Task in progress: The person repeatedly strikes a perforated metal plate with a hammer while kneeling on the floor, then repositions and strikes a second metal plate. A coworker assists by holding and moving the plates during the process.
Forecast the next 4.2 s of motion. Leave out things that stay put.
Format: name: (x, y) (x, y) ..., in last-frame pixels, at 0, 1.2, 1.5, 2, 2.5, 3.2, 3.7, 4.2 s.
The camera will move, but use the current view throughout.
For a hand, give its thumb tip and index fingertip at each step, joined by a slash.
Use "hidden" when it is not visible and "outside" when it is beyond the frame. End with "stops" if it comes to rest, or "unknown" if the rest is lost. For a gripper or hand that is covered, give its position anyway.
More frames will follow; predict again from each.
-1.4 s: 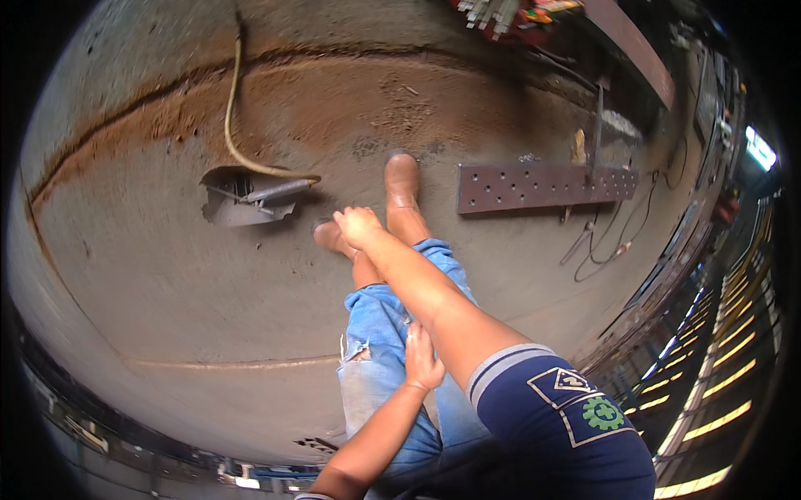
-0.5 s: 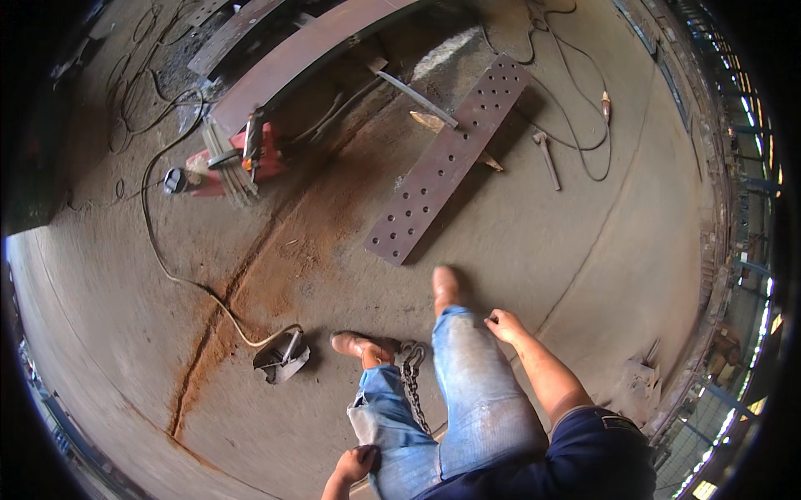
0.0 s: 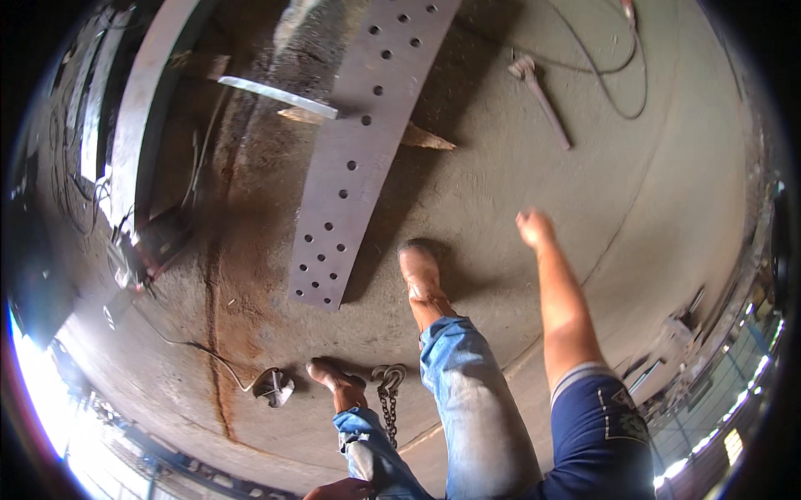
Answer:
steel hammer with metal handle: (539, 97) (415, 240) (341, 287) (307, 287) (307, 275) (297, 285) stops
left hand: (372, 491)/(372, 491) (317, 309)/(300, 298) (312, 294)/(293, 278) (312, 383)/(318, 372) (275, 352)/(284, 347) (206, 367)/(210, 358) (223, 346)/(229, 336) (234, 348)/(238, 339)
right hand: (521, 217)/(533, 212) (433, 251)/(450, 246) (364, 291)/(382, 273) (345, 287)/(360, 272) (334, 282)/(341, 258) (326, 285)/(333, 267) (331, 284)/(339, 267) (329, 287)/(340, 264)

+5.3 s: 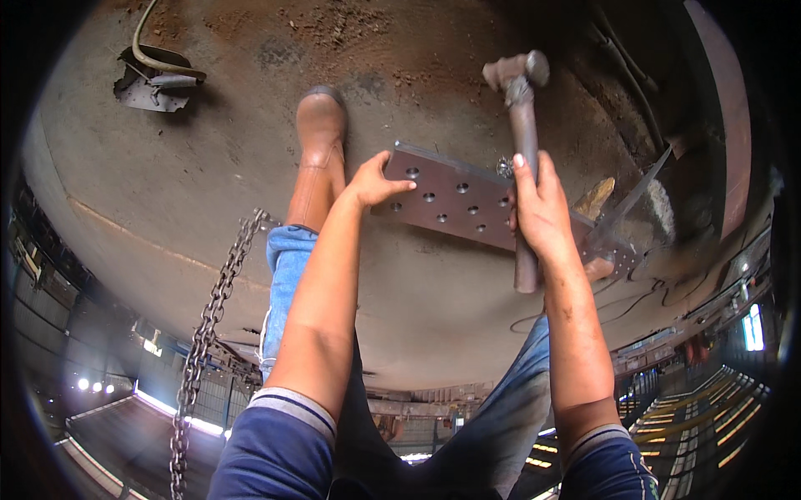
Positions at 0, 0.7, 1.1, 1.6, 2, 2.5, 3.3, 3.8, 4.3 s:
steel hammer with metal handle: (524, 144) (528, 143) (605, 104) (497, 151) (517, 215) (498, 269) (436, 316) (405, 286) (397, 274)
left hand: (410, 187)/(396, 162) (401, 194)/(394, 169) (404, 198)/(395, 174) (401, 204)/(393, 173) (394, 202)/(389, 171) (394, 199)/(388, 167) (408, 192)/(394, 164) stops
right hand: (514, 164)/(519, 172) (496, 173)/(511, 173) (576, 128)/(575, 134) (485, 175)/(500, 180) (507, 243)/(523, 245) (490, 287)/(502, 289) (432, 325)/(442, 321) (405, 295)/(415, 291) (395, 286)/(406, 282)

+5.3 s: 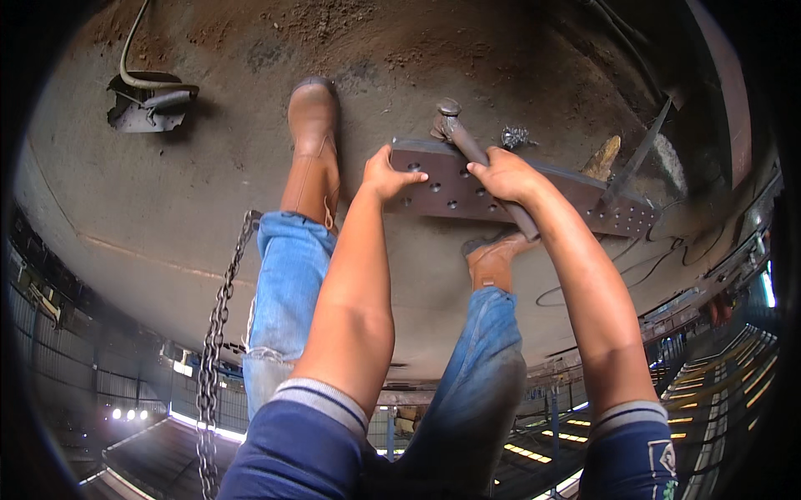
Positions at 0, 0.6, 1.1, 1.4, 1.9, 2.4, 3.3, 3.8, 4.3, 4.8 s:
steel hammer with metal handle: (476, 155) (473, 158) (510, 114) (503, 164) (533, 231) (509, 165) (517, 243) (503, 238) (495, 240) (493, 235)
left hand: (425, 177)/(402, 152) (425, 179)/(403, 155) (423, 178)/(399, 154) (424, 178)/(400, 157) (422, 177)/(399, 153) (422, 180)/(400, 155) (419, 178)/(394, 151) (401, 165)/(390, 148) (398, 160)/(386, 147) (363, 153)/(325, 136)
right hand: (475, 154)/(492, 154) (473, 161)/(489, 159) (494, 138)/(512, 137) (494, 183)/(510, 184) (526, 242)/(537, 240) (502, 188)/(516, 191) (511, 259)/(524, 259) (499, 256)/(511, 256) (489, 259)/(496, 262) (487, 251)/(494, 254)

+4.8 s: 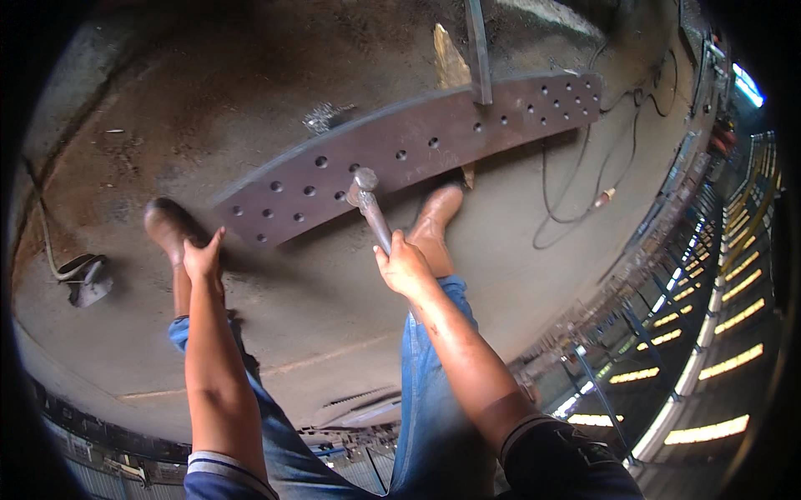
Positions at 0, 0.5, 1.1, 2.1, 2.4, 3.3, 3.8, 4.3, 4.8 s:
steel hammer with metal handle: (378, 226) (365, 219) (372, 204) (363, 176) outside (440, 85) (386, 101) (316, 156) (283, 172)
left hand: (224, 231)/(197, 235) (305, 313)/(298, 295) (195, 290)/(195, 277) (271, 262)/(269, 256) (272, 258)/(268, 253) (282, 259)/(280, 253) (282, 258)/(280, 254) (263, 263)/(265, 257) (244, 265)/(247, 255)
right hand: (378, 247)/(395, 243) (356, 235)/(375, 234) (360, 219)/(380, 233) (355, 186)/(380, 188) (392, 32)/(419, 19) (439, 97)/(462, 92) (381, 127)/(409, 122) (314, 174)/(340, 164) (285, 192)/(310, 174)

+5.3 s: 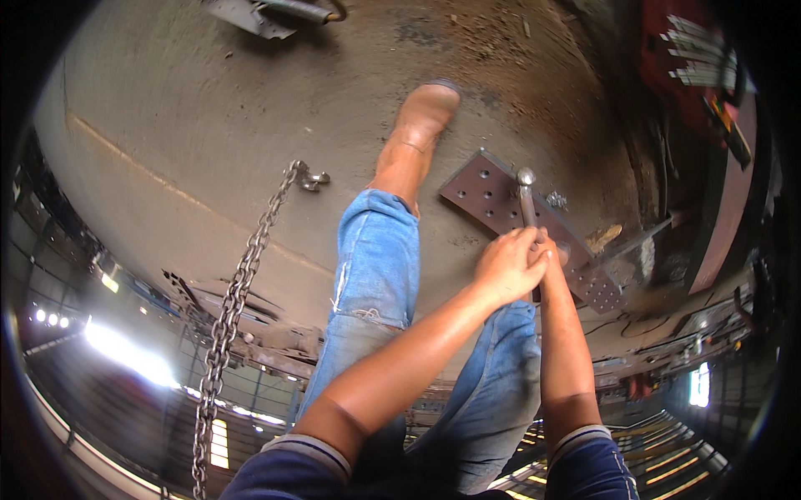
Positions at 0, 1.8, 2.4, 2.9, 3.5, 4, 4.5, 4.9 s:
steel hammer with metal handle: (529, 214) (480, 207) (489, 203) (482, 197) stops
left hand: (545, 254)/(537, 242) (479, 239)/(473, 232) (500, 249)/(495, 243) (496, 245)/(491, 239) stops
right hand: (522, 237)/(537, 236) (472, 228)/(477, 226) (479, 228)/(481, 225) (470, 217)/(472, 218) (472, 217)/(473, 218) (474, 218)/(470, 217) stops

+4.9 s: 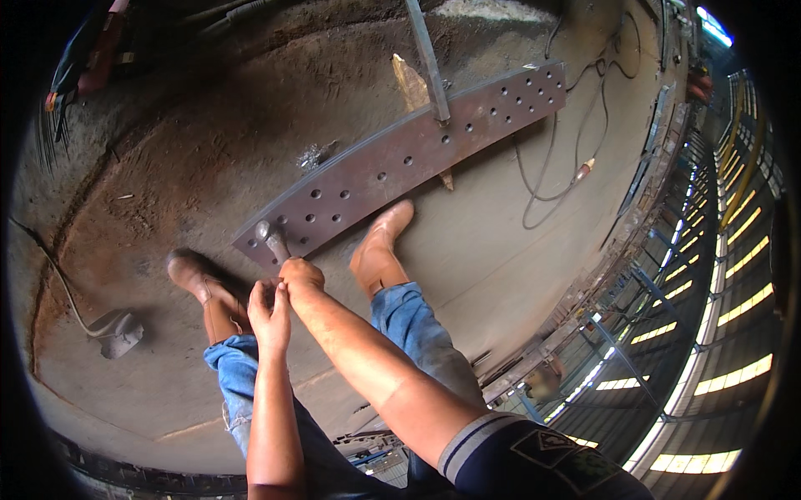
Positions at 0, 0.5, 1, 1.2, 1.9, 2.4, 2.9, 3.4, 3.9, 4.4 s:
steel hammer with metal handle: (278, 249) (283, 248) (289, 252) (284, 252) (283, 250) (283, 254) (271, 250) (277, 268) (303, 311) (312, 308)
left hand: (280, 286)/(280, 286) (288, 283)/(285, 279) (301, 291)/(296, 285) (292, 292)/(289, 288) (276, 296)/(276, 289) (263, 303)/(268, 294) (233, 324)/(236, 318) (227, 325)/(223, 315) (202, 272)/(195, 265) (245, 277)/(236, 269)
right hand: (286, 274)/(294, 270) (294, 280)/(300, 270) (305, 278)/(311, 265) (302, 276)/(310, 259) (298, 273)/(308, 263) (294, 279)/(303, 269) (278, 284)/(282, 275) (272, 288)/(280, 290) (301, 311)/(295, 312) (309, 316)/(301, 317)

